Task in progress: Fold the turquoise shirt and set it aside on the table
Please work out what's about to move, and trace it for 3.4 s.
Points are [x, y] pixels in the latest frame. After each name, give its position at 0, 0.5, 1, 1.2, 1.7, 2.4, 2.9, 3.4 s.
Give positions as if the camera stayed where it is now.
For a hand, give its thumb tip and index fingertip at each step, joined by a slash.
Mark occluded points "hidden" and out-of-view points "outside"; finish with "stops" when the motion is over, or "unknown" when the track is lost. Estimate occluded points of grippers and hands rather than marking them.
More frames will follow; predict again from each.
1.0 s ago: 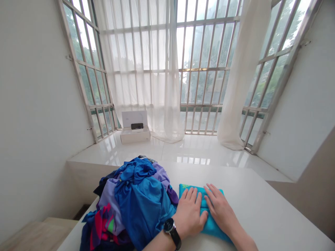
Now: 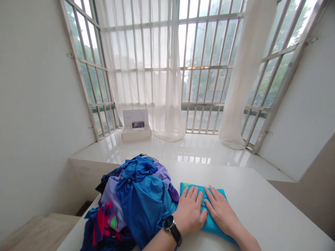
turquoise shirt: [204, 209] [204, 209] [204, 208] [204, 208] [204, 208] [206, 220] [206, 218] [208, 221]
left hand: [207, 210]/[204, 192] [207, 210]/[204, 192] [207, 208]/[200, 190] [207, 209]/[197, 189] [207, 208]/[194, 187] [208, 226]/[195, 196] [207, 224]/[194, 195] outside/[218, 213]

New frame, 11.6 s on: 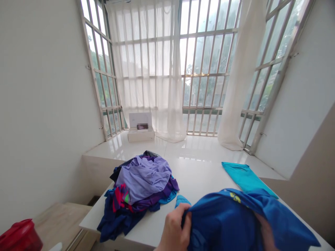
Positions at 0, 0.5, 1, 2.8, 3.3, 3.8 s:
blue printed shirt: [236, 222] [216, 210] [213, 214] [215, 215] [215, 215] [218, 216]
left hand: [191, 213]/[195, 214] [174, 180]/[174, 180] [182, 231]/[189, 208] [182, 199]/[182, 206] [181, 198]/[182, 205] [186, 192]/[187, 205]

